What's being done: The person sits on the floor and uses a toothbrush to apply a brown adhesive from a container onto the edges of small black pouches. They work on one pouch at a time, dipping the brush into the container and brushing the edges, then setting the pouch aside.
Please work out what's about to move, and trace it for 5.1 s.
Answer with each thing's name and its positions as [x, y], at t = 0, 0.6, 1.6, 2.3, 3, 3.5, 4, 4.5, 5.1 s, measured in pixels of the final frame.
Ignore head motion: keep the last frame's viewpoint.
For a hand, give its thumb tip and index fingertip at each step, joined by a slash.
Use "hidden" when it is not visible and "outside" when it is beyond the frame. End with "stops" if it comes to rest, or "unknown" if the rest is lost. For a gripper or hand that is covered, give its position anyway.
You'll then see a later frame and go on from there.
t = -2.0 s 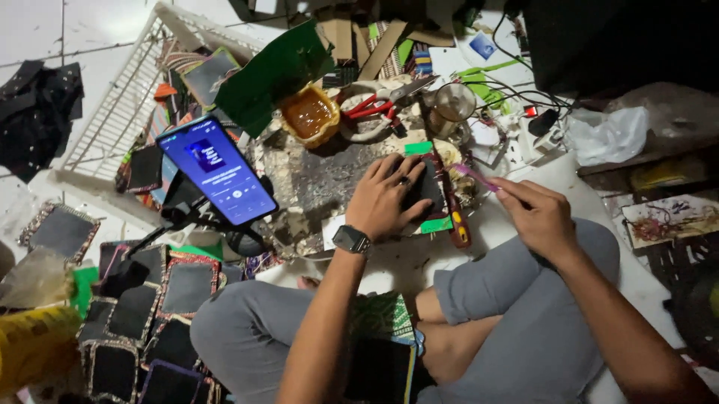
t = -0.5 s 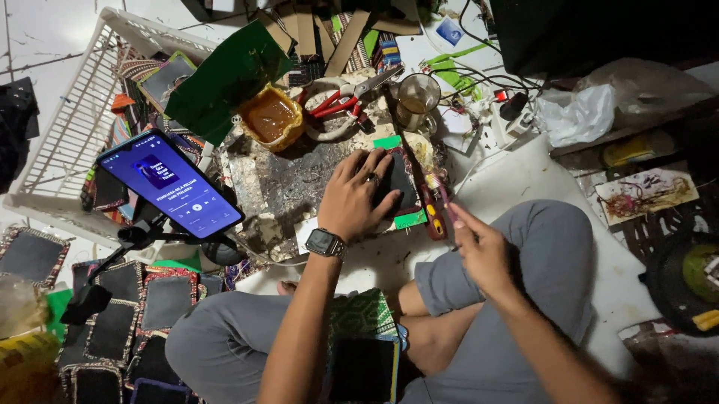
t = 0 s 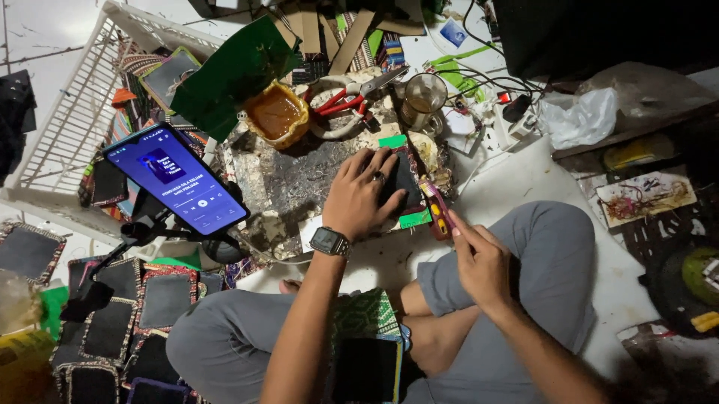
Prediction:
purple toothbrush: [445, 212] [444, 180] [444, 163] [447, 172] [452, 189] [449, 221] [441, 233] [535, 201] [528, 208]
black pouch with red patterned trim: [397, 181] [397, 182] [397, 183] [397, 183] [396, 183] [396, 184] [394, 183] [393, 188] [389, 216]
left hand: [402, 190]/[393, 156] [402, 192]/[393, 156] [402, 191]/[394, 157] [401, 190]/[395, 161] [399, 190]/[394, 162] [399, 189]/[393, 162] [399, 188]/[393, 161] [394, 195]/[381, 157] [378, 216]/[382, 203]
right hand: [457, 231]/[448, 210] [459, 198]/[448, 180] [471, 173]/[454, 162] [475, 176]/[459, 169] [479, 197]/[462, 187] [476, 235]/[462, 223] [469, 251]/[455, 235] [543, 233]/[544, 211] [538, 235]/[537, 216]

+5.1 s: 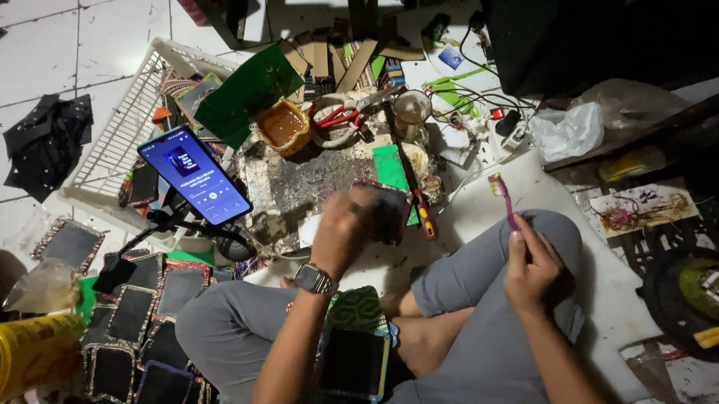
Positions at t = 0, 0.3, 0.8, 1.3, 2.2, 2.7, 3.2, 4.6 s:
purple toothbrush: [508, 205] [502, 206] [479, 196] [308, 129] [319, 123] [422, 99] [434, 171] [442, 196]
black pouch with red patterned trim: [380, 212] [373, 191] [378, 181] stops
left hand: [370, 212]/[373, 200] [386, 216]/[389, 190] [396, 216]/[394, 178] [400, 220]/[385, 201] [395, 213]/[385, 186] [399, 216]/[392, 173] stops
right hand: [518, 231]/[517, 213] [515, 230]/[511, 213] [493, 215]/[485, 199] [334, 140]/[319, 130] [340, 126]/[333, 125] [445, 120]/[437, 106] [452, 174]/[441, 165] [462, 209]/[451, 194]

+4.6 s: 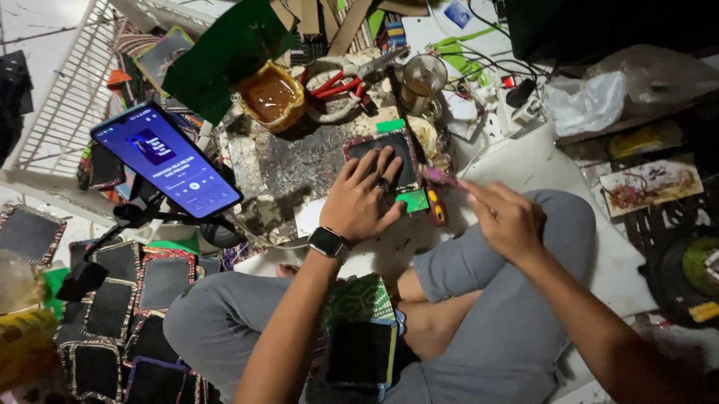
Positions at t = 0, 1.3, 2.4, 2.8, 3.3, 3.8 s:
purple toothbrush: [452, 182] [449, 193] [502, 151] [502, 151] [500, 149] [345, 115]
black pouch with red patterned trim: [382, 165] [383, 165] [365, 174] [375, 186] [385, 164] [377, 164]
left hand: [404, 202]/[400, 158] [404, 201]/[400, 158] [397, 200]/[375, 163] [401, 224]/[393, 182] [419, 205]/[402, 160] [415, 203]/[393, 175]
right hand: [473, 197]/[462, 180] [470, 211]/[463, 196] [516, 176]/[511, 157] [515, 171]/[511, 155] [514, 173]/[507, 155] [373, 130]/[357, 113]

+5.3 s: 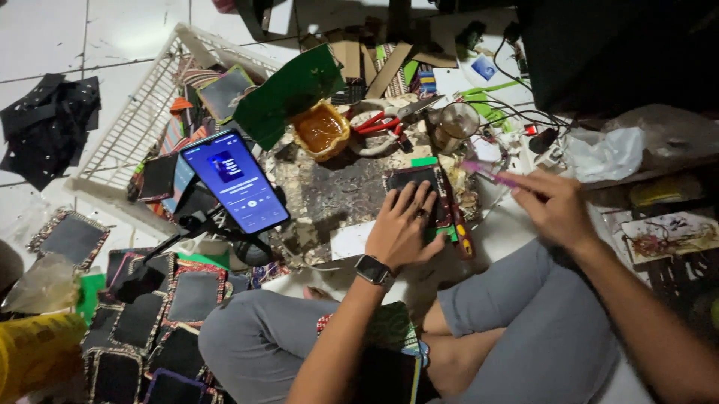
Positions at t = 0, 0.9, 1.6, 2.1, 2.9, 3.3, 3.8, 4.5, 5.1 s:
purple toothbrush: [497, 178] [465, 181] [483, 197] [487, 201] [465, 174] [476, 203] [486, 230] [477, 233] [477, 218]
left hand: [446, 236]/[434, 193] [443, 230]/[433, 194] [441, 231]/[428, 194] [441, 230]/[428, 194] [441, 227]/[431, 194] [442, 228]/[432, 194] [442, 228]/[431, 194] [431, 229]/[430, 193] [431, 227]/[429, 193]
right hand: [515, 191]/[506, 172] [484, 188]/[476, 180] [498, 208]/[491, 196] [501, 216]/[495, 199] [484, 184]/[474, 176] [498, 211]/[486, 201] [506, 234]/[493, 228] [497, 247]/[488, 236] [501, 229]/[489, 217]

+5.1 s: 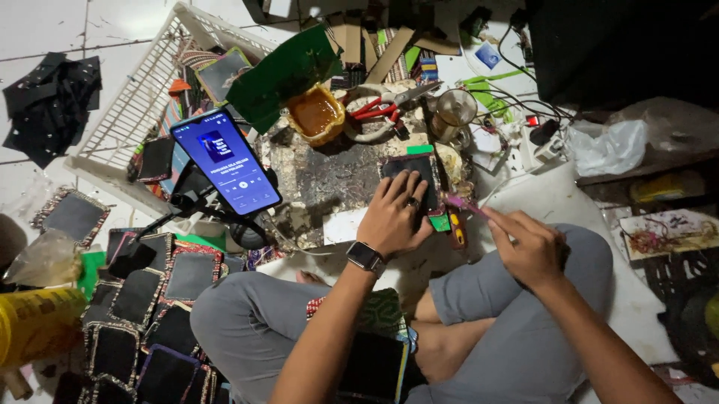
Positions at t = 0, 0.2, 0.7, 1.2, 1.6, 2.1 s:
purple toothbrush: [472, 209] [470, 210] [493, 177] [491, 176] [490, 174] [487, 169]
black pouch with red patterned trim: [411, 186] [411, 186] [408, 192] [408, 201] [409, 189] [415, 186]
left hand: [425, 216]/[424, 182] [426, 216]/[426, 183] [429, 218]/[422, 187] [421, 234]/[422, 204] [427, 211]/[425, 179] [439, 226]/[429, 181]
right hand: [495, 221]/[483, 209] [490, 220]/[481, 211] [505, 193]/[500, 181] [502, 190]/[498, 178] [503, 189]/[498, 178] [497, 183]/[492, 171]

